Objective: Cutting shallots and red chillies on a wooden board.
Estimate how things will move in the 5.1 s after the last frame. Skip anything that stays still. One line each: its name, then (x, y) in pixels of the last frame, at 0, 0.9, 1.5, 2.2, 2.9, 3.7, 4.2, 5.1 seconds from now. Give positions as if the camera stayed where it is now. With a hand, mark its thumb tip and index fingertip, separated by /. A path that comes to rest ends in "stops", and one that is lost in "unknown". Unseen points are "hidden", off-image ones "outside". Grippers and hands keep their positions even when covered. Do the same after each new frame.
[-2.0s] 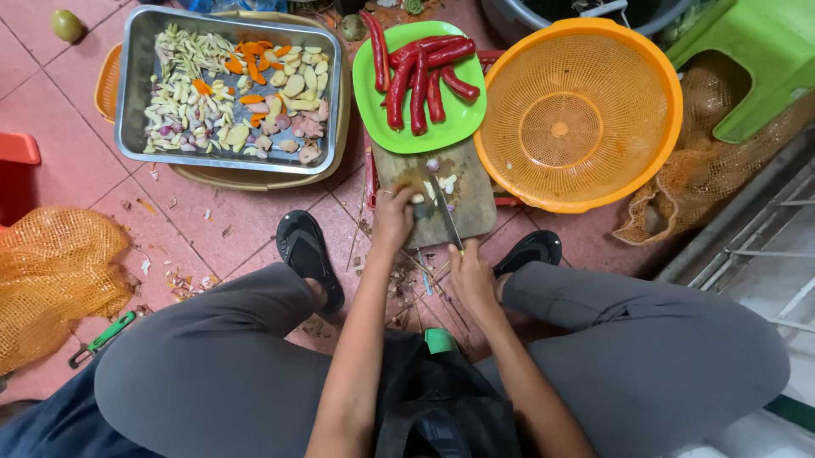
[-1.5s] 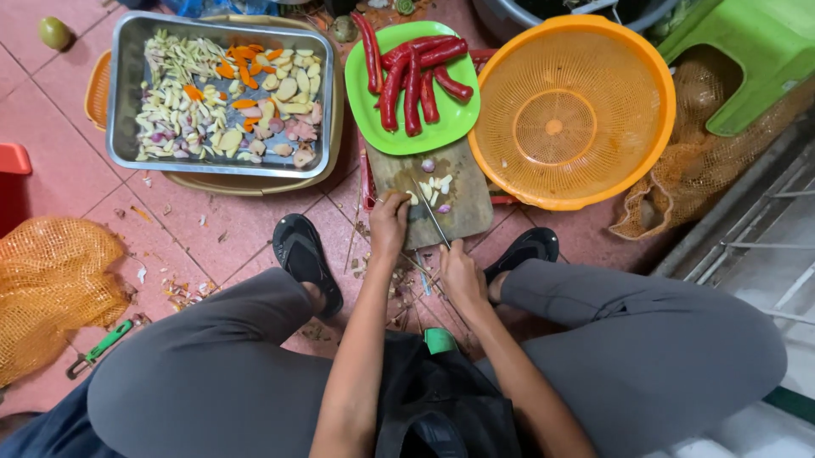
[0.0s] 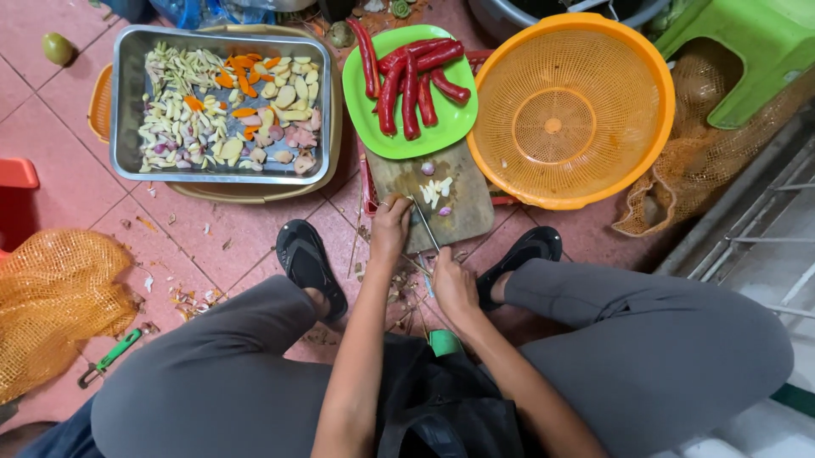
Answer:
left hand: (409, 208)/(410, 201) (409, 207)/(409, 202) (408, 207)/(407, 202) (412, 209)/(404, 199) (407, 203)/(404, 197) (408, 206)/(408, 200) (407, 207)/(407, 202) (441, 208)/(443, 200)

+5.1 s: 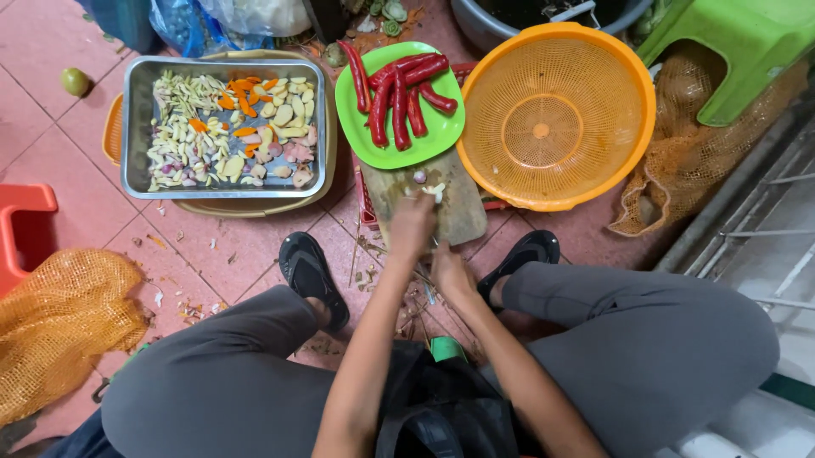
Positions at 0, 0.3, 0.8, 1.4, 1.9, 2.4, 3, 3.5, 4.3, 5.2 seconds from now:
left hand: (431, 215)/(433, 207) (394, 224)/(405, 210) (399, 218)/(398, 213) (399, 218)/(397, 213) (400, 216)/(399, 213) (455, 203)/(453, 194) (397, 219)/(395, 213) (396, 221)/(396, 216) (396, 216)/(395, 211) (402, 217)/(400, 210)
right hand: (439, 254)/(443, 252) (435, 250)/(441, 252) (439, 271)/(444, 270) (433, 261)/(440, 261) (442, 280)/(444, 274) (432, 269)/(432, 277) (430, 268)/(440, 269) (428, 262)/(435, 262) (439, 278)/(445, 276) (441, 261)/(447, 262)

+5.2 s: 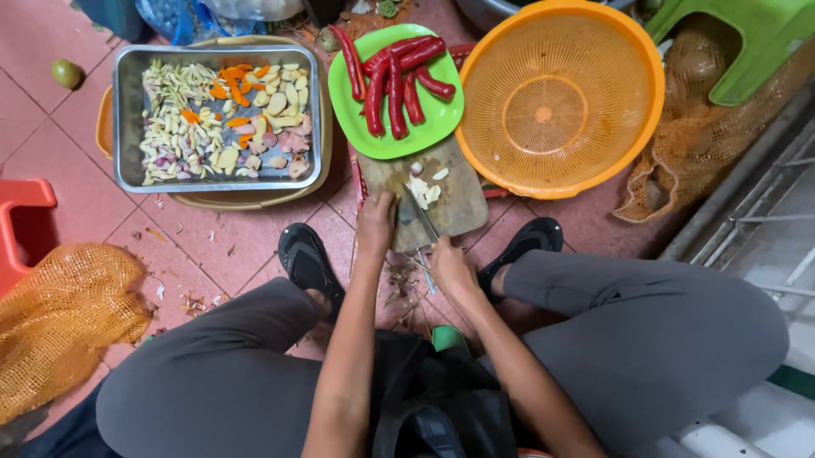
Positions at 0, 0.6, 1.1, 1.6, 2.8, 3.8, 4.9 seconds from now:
round peeled shallot: (416, 168) (416, 168) (416, 168) (416, 168) (388, 193) stops

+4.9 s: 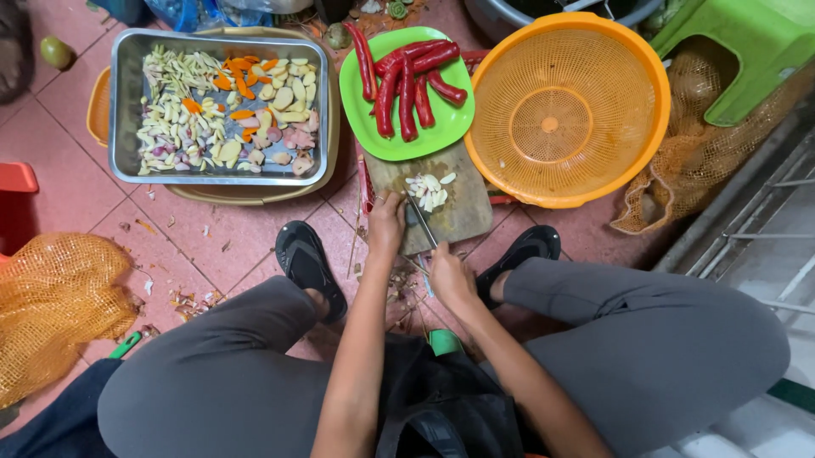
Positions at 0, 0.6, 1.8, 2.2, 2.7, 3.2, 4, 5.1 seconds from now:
yellow-handled knife: (429, 237) (439, 236) (470, 236) (459, 256) (426, 265) (422, 271) (487, 225) (486, 217)
left hand: (404, 200)/(402, 197) (403, 201)/(402, 197) (399, 197)/(397, 188) (372, 186)/(366, 176) (300, 185)/(295, 176) (306, 184)/(298, 174) (457, 199)/(451, 170) (437, 184)/(430, 173)
right hand: (433, 252)/(441, 253) (444, 254)/(451, 255) (476, 253)/(482, 259) (470, 271)/(469, 257) (456, 299)/(442, 265) (434, 296)/(441, 256) (482, 242)/(494, 225) (479, 239)/(487, 240)

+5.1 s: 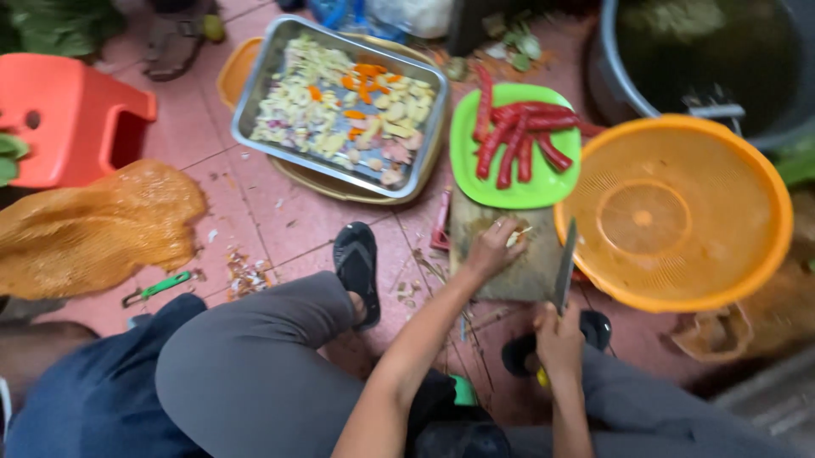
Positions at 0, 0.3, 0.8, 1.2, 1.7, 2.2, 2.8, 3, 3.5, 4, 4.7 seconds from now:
yellow-handled knife: (562, 286) (560, 288) (567, 289) (573, 297) (531, 298) (493, 317) (487, 328) (488, 314) (518, 314) (514, 313) (522, 299)
pile of garlic and shallot slices: (512, 237) (360, 138) (291, 96) (293, 118) stops
leftover garlic slices: hidden (506, 259) (506, 259) (506, 259) (506, 259) (462, 288) (453, 290) (449, 291) (441, 288) (320, 163) hidden
left hand: (524, 238)/(521, 226) (380, 129)/(366, 126) (279, 87)/(282, 81) (291, 92)/(275, 78) (410, 239)/(418, 244) (446, 259)/(465, 263) (445, 263)/(456, 270) (439, 263)/(456, 272) (432, 260)/(453, 267) (301, 145)/(314, 138) (521, 316)/(527, 304)
right hand: (548, 305)/(554, 308) (547, 311)/(552, 308) (552, 306)/(559, 303) (558, 311)/(568, 304) (529, 321)/(535, 318) (501, 335)/(503, 326) (495, 347)/(497, 337) (503, 341)/(496, 310) (530, 344)/(525, 307) (519, 339)/(524, 307) (521, 324)/(544, 288)

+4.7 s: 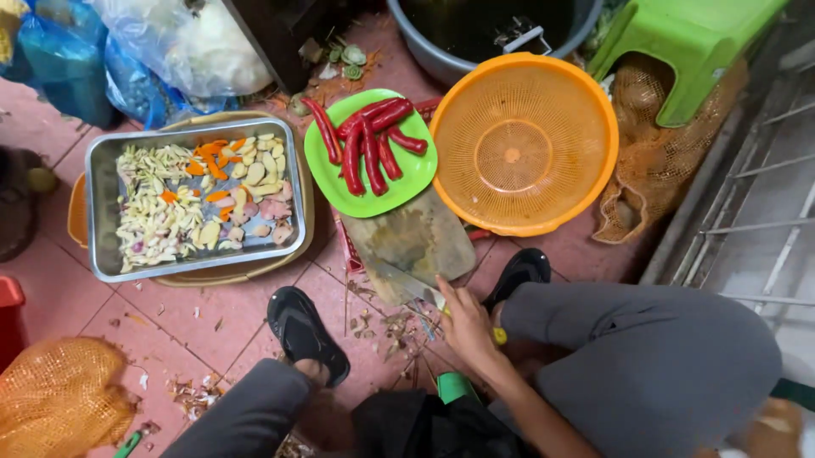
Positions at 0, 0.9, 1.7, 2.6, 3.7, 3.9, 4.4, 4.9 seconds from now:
yellow-handled knife: (430, 295) (427, 305) (431, 299) (429, 296) (370, 122) (371, 126) (373, 138) (432, 255)
thick red chilli: (352, 160) (352, 160) (350, 177) (332, 205) (350, 269) (352, 266) (346, 263) (327, 261)
long red chilli: (388, 117) (388, 117) (388, 117) (388, 117) (357, 139) (359, 145) (357, 157) (392, 270)
left hand: (427, 316)/(428, 302) (347, 189)/(333, 180) (334, 149)/(325, 142) (325, 208)/(326, 192) (355, 262)/(340, 245) (352, 258)/(339, 244) (349, 258)/(323, 234) (331, 256)/(315, 237)
right hand: (443, 316)/(441, 275) (442, 325)/(441, 286) (444, 321)/(443, 280) (440, 314)/(441, 274) (379, 140)/(387, 120) (385, 144)/(383, 119) (378, 162)/(385, 143) (423, 286)/(431, 265)

